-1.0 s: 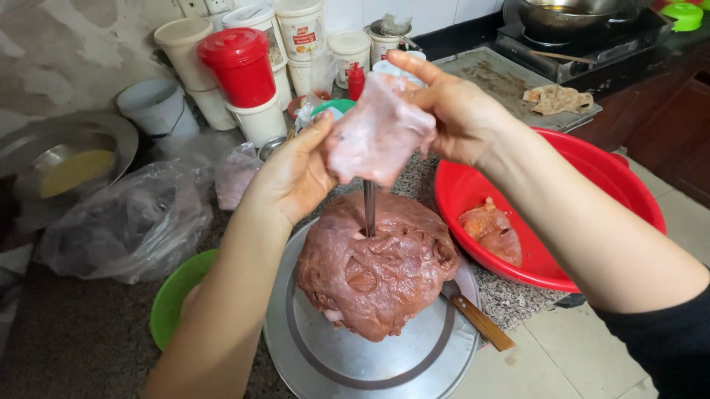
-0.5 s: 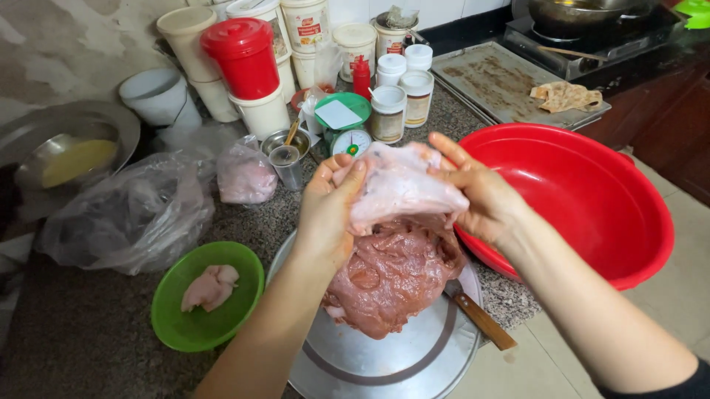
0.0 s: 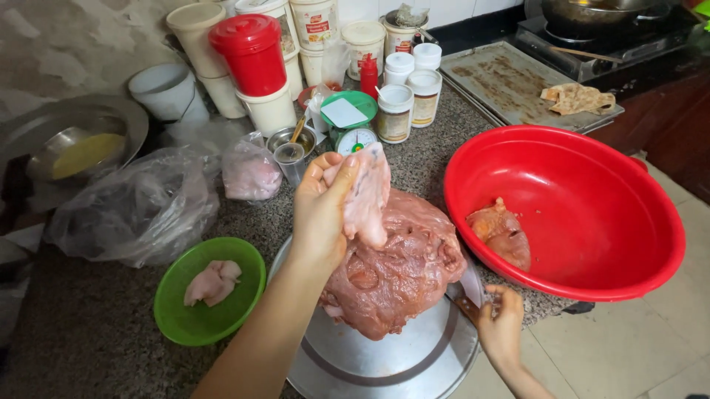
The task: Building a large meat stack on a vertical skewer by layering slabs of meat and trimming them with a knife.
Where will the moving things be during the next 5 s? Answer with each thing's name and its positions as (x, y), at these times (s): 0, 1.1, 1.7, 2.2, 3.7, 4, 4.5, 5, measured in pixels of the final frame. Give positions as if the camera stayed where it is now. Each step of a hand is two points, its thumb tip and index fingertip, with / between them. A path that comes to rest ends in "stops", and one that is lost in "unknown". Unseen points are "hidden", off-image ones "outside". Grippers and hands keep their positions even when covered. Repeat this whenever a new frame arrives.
thin pale pink meat slice: (366, 194) (365, 195) (364, 202) (356, 190) (380, 210) (375, 184) (384, 252) (389, 258)
knife with wooden handle: (473, 288) (485, 262) (369, 156) (522, 269) (474, 326) stops
left hand: (351, 163)/(339, 163) (344, 169)/(337, 175) (346, 178)/(340, 185) (345, 132)/(347, 122) (346, 195)/(332, 173) (334, 166)/(327, 130) (347, 272)/(335, 247) (345, 305)/(336, 299)
right hand: (487, 306)/(483, 289) (513, 363)/(529, 322) (411, 246)/(419, 196) (511, 357)/(538, 321) (408, 186)/(392, 192) (424, 129)/(412, 136) (450, 220)/(437, 228) (458, 239)/(463, 244)

